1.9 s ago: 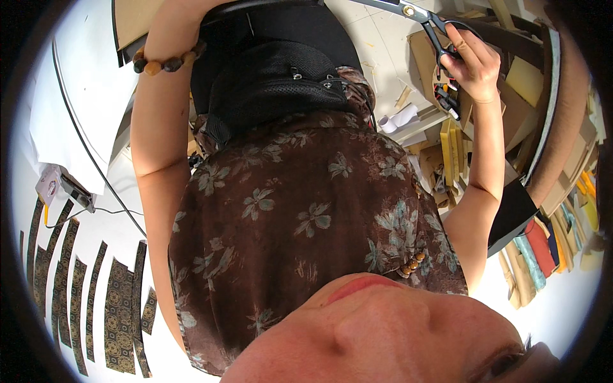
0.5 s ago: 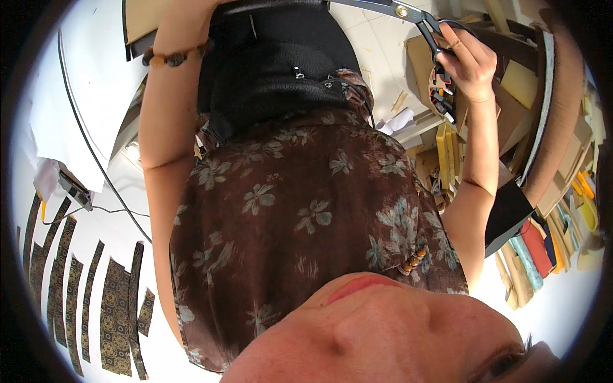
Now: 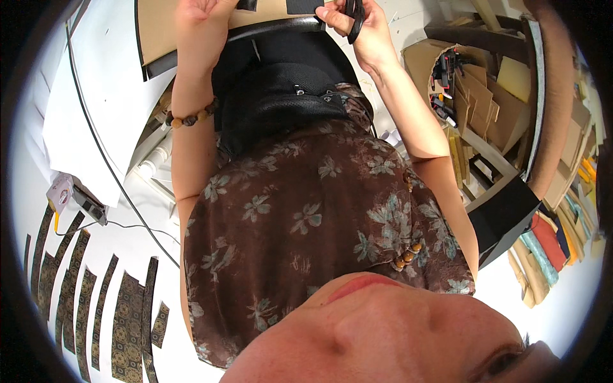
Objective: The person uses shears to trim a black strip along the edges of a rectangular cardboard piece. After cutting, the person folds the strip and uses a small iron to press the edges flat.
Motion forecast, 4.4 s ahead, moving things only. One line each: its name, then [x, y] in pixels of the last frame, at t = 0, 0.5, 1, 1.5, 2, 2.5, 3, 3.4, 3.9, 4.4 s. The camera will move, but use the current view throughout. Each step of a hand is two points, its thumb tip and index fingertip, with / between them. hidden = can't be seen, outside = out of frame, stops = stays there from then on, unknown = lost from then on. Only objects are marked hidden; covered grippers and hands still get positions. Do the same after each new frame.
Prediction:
large black-handled shears: [355, 11] [339, 7] outside outside outside outside outside outside hidden outside
cardboard panel with black edging: [235, 13] [234, 13] [158, 40] [158, 40] [158, 40] [158, 40] [158, 40] outside outside [199, 23]
black strip offcut: [247, 5] [262, 2] [171, 117] [198, 181] [195, 180] [196, 186] hidden hidden hidden hidden
left hand: outside outside [151, 116]/[160, 104] [206, 176]/[207, 178] [199, 181]/[208, 182] [194, 168]/[191, 171] [193, 161]/[183, 168] [211, 63]/[229, 52] [195, 74]/[195, 62] [192, 128]/[179, 144]
right hand: [317, 13]/[337, 7] [297, 9]/outside [293, 25]/[305, 19] outside outside outside outside unknown

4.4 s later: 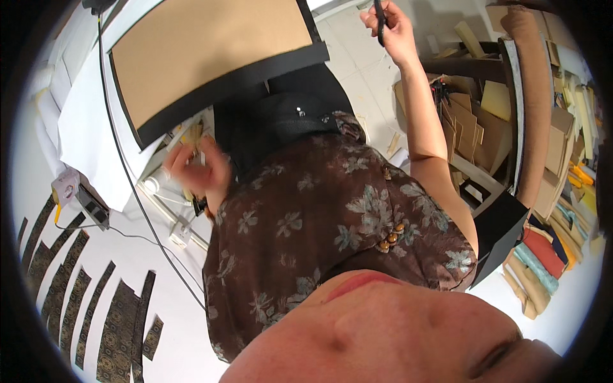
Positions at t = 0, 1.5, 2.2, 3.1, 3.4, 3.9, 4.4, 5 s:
large black-handled shears: [379, 11] [366, 58] [378, 56] [394, 50] [395, 50] [403, 45] [415, 37] [418, 26]
cardboard panel with black edging: [216, 50] [128, 63] [129, 63] [136, 56] [190, 31] [195, 26] [204, 20] [207, 13]
left hand: [203, 136]/[191, 147] [151, 63]/[158, 46] [150, 66]/[151, 51] [148, 65]/[159, 43] [147, 57]/[149, 44] [144, 57]/[143, 47] [145, 55]/[144, 42] [143, 49]/[146, 36]
right hand: [359, 19]/[370, 16] [414, 110]/[391, 86] [434, 114]/[407, 87] [424, 114]/[420, 81] [423, 109]/[422, 74] [431, 103]/[433, 67] [444, 94]/[451, 59] [442, 86]/[448, 52]

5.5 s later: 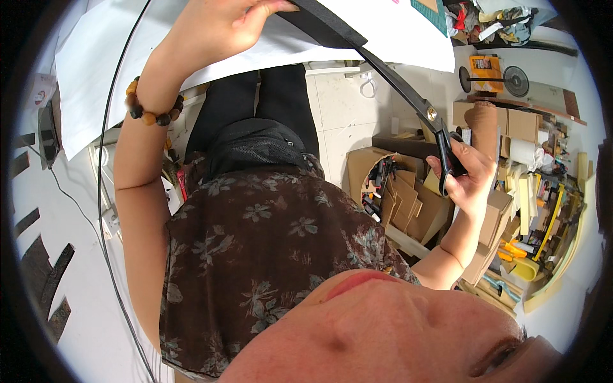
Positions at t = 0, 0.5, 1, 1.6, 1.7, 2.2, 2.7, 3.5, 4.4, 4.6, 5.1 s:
large black-handled shears: [430, 113] [428, 119] [355, 98] [379, 115] [378, 120] [341, 141] [340, 133] [352, 135] stops
cardboard panel with black edging: [321, 21] [234, 28] [218, 45] [272, 57] [264, 40] [322, 23] [315, 25] [294, 31] stops
left hand: [274, 2]/outside [230, 75]/[255, 71] [182, 109]/[181, 102] [212, 65]/[216, 63] [201, 46]/[191, 66] [343, 61]/[363, 58] [324, 65]/[346, 68] [345, 71]/[359, 70] stops
right hand: [433, 158]/[444, 138] [414, 156]/[423, 138] [357, 128]/[348, 122] [373, 142]/[363, 131] [371, 148]/[362, 137] [349, 175]/[331, 166] [351, 165]/[336, 159] [358, 167]/[346, 159] [362, 168]/[345, 159] [365, 167]/[345, 160] [371, 164]/[344, 164]

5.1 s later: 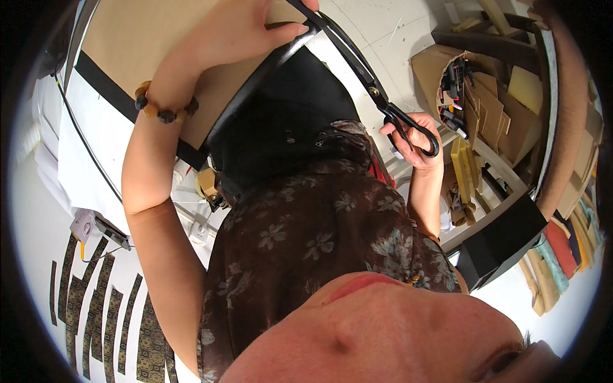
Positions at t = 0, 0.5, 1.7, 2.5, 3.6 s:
large black-handled shears: [375, 92] [373, 93] [404, 99] [377, 186] [390, 198]
cardboard panel with black edging: [177, 46] [180, 41] [185, 36] [55, 225] [54, 215]
left hand: [298, 24]/[313, 9] [291, 25]/[312, 9] outside [29, 228]/[53, 197] [34, 209]/[55, 180]
right hand: [414, 132]/[383, 129] [412, 135]/[381, 131] [417, 153]/[390, 123] [416, 253]/[388, 199] [442, 282]/[410, 219]

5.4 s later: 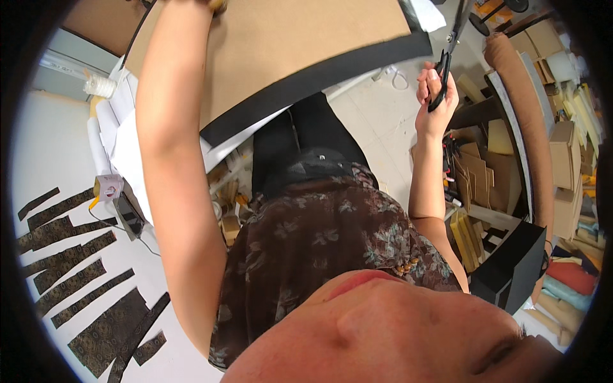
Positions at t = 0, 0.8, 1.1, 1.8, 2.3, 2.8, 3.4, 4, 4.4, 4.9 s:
large black-handled shears: [452, 40] [357, 14] [333, 16] [257, 51] [249, 72] [246, 79] [246, 80] [245, 82] stops
cardboard panel with black edging: [283, 43] [296, 79] [304, 89] [266, 98] [232, 109] [229, 115] [226, 118] stops
right hand: [432, 70]/[427, 66] [334, 15]/[348, 12] [324, 30]/[334, 23] [289, 50]/[276, 38] [276, 57]/[254, 54] [269, 70]/[250, 58] [269, 65]/[246, 59] [265, 62]/[244, 59] [265, 67]/[244, 62] [271, 67]/[248, 63]

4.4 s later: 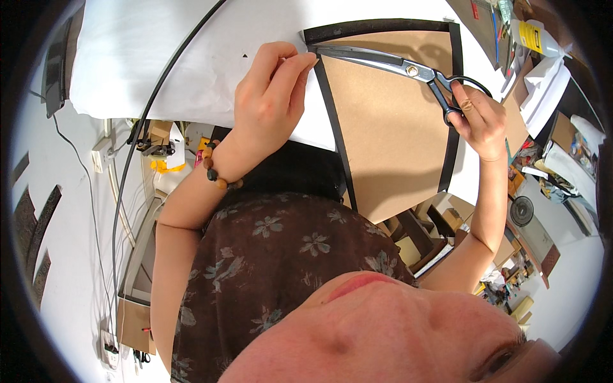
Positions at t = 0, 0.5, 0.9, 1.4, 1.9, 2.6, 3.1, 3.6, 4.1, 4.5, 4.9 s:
large black-handled shears: [412, 71] [410, 72] [470, 78] [478, 72] [445, 69] [385, 116] [369, 116] [372, 115] [374, 115] stops
cardboard panel with black edging: [389, 115] [388, 116] [387, 112] [384, 104] [390, 112] [404, 125] [401, 118] stops
left hand: [304, 66]/[309, 57] [304, 67]/[309, 59] [302, 77]/[291, 40] [350, 164]/[361, 133] [337, 140]/[357, 120] [342, 55]/[343, 54] [353, 52]/[368, 56] [351, 57]/[370, 57] [353, 60]/[374, 60] [352, 58]/[371, 57] [353, 57]/[370, 54]
right hand: [448, 109]/[452, 83] [446, 110]/[449, 83] [455, 105]/[473, 99] [459, 79]/[468, 81] [430, 79]/[443, 69] [398, 164]/[411, 143] [372, 170]/[391, 148] [370, 171]/[392, 148] [373, 170]/[392, 149] [383, 167]/[397, 146] [382, 164]/[397, 146]

